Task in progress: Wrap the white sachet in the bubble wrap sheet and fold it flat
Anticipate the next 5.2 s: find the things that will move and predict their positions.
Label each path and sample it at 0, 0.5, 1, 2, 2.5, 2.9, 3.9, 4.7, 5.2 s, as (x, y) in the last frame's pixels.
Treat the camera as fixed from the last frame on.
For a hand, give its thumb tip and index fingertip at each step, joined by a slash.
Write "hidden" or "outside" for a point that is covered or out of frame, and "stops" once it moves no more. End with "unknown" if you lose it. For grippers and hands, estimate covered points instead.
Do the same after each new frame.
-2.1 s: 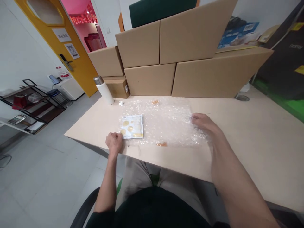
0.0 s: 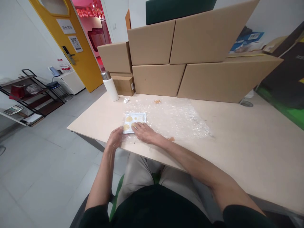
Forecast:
white sachet with yellow print: (134, 123) (133, 123) (151, 120) (164, 121) (179, 116) (177, 116) (174, 128) (172, 121) (168, 120)
clear bubble wrap sheet: (161, 120) (158, 121) (168, 117) (177, 116) (180, 112) (179, 111) (180, 131) (174, 123) (172, 121)
left hand: (125, 127)/(126, 127) (127, 129)/(124, 126) (154, 121)/(154, 118) (163, 116)/(162, 112) (191, 124)/(189, 115) (189, 128)/(192, 121) (169, 116)/(166, 104) (172, 115)/(163, 110) (166, 122)/(163, 108)
right hand: (136, 133)/(131, 128) (135, 136)/(128, 130) (164, 114)/(149, 119) unknown

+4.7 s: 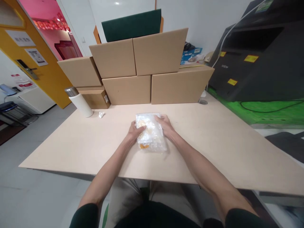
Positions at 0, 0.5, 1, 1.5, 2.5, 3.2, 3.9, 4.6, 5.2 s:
white sachet with yellow print: (150, 130) (147, 128) (147, 129) (144, 128) (147, 127) (147, 128) (148, 128) (148, 140) (142, 139)
clear bubble wrap sheet: (151, 133) (149, 131) (149, 131) (147, 131) (149, 131) (148, 129) (148, 130) (147, 138) (153, 135)
left hand: (146, 126)/(139, 121) (144, 132)/(139, 119) (143, 142)/(139, 122) (144, 140)/(139, 121) (152, 137)/(146, 117) (149, 129)/(145, 118) (139, 126)/(130, 118) (138, 124)/(135, 117) (142, 134)/(136, 114)
right hand: (154, 116)/(157, 115) (150, 128)/(149, 118) (152, 138)/(151, 118) (140, 127)/(143, 117) (145, 128)/(146, 118) (147, 135)/(147, 123) (157, 123)/(158, 122) (157, 125)/(154, 125) (158, 125)/(155, 119)

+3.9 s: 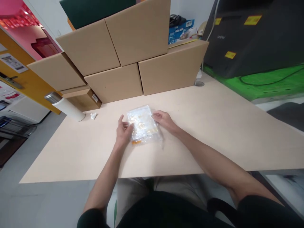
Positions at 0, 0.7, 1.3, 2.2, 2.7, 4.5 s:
white sachet with yellow print: (142, 124) (143, 138) (133, 140) (134, 137) (136, 137) (110, 140)
clear bubble wrap sheet: (143, 126) (141, 135) (147, 133) (150, 128) (143, 129) (141, 129)
left hand: (132, 124)/(123, 116) (129, 123)/(126, 115) (134, 135)/(124, 114) (103, 144)/(100, 139) (126, 143)/(125, 148) (100, 146)/(101, 147)
right hand: (152, 116)/(152, 115) (149, 121)/(146, 121) (150, 121)/(147, 114) (161, 115)/(164, 114) (162, 117)/(167, 115) (113, 139)/(117, 128)

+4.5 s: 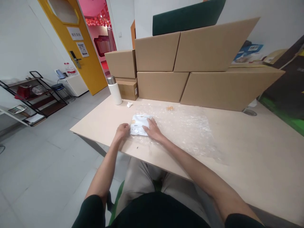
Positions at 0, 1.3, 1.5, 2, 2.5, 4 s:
white sachet with yellow print: (141, 125) (148, 123) (162, 122) (164, 127) (175, 126) (188, 134)
clear bubble wrap sheet: (170, 128) (174, 129) (177, 129) (178, 128) (185, 126) (189, 139)
left hand: (130, 127)/(130, 129) (146, 115)/(147, 117) (163, 121)/(163, 123) (162, 128)/(160, 124) (172, 115)/(170, 115) (173, 117)/(176, 117)
right hand: (143, 126)/(147, 119) (149, 119)/(144, 125) (169, 117)/(157, 125) (167, 125)/(165, 129) (177, 124)/(173, 126) (197, 122)/(196, 122)

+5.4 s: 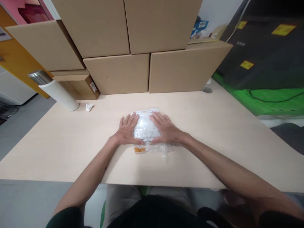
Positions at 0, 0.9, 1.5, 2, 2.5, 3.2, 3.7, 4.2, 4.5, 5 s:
white sachet with yellow print: (146, 126) (144, 126) (144, 127) (146, 127) (144, 134) (142, 136) (143, 139) (133, 141) (129, 133) (134, 133)
clear bubble wrap sheet: (149, 131) (148, 131) (147, 131) (148, 131) (146, 139) (141, 131) (146, 135) (148, 134) (151, 128) (154, 128)
left hand: (144, 144)/(139, 115) (141, 145)/(139, 116) (140, 140)/(135, 114) (131, 120)/(130, 123) (129, 117)/(134, 123) (129, 120)/(122, 106) (134, 121)/(122, 107) (132, 136)/(123, 113) (122, 138)/(116, 126) (118, 142)/(118, 138)
right hand: (151, 143)/(149, 116) (140, 130)/(144, 112) (145, 125)/(145, 113) (156, 116)/(159, 114) (156, 123)/(157, 117) (153, 122)/(146, 122) (149, 130)/(147, 125) (155, 125)/(152, 120) (165, 116)/(169, 115) (169, 117)/(178, 116)

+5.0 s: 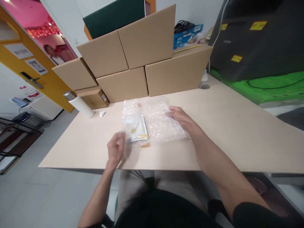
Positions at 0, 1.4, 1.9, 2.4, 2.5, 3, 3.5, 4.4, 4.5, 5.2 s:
white sachet with yellow print: (136, 129) (136, 129) (114, 136) (128, 130) (134, 128) (136, 129) (156, 118) (158, 135) (156, 135) (150, 126)
clear bubble wrap sheet: (152, 124) (146, 126) (145, 126) (143, 122) (145, 120) (149, 121) (154, 113) (162, 136) (160, 137) (154, 130)
left hand: (123, 136)/(124, 134) (107, 142)/(108, 147) (108, 141)/(104, 141) (125, 126)/(133, 126) (137, 127)/(141, 126) (131, 129)/(125, 124) (160, 119)/(160, 111) (140, 117)/(146, 111) (132, 119)/(145, 114) (146, 127)/(142, 117)
right hand: (164, 114)/(173, 112) (167, 111)/(168, 106) (112, 147)/(115, 140) unknown

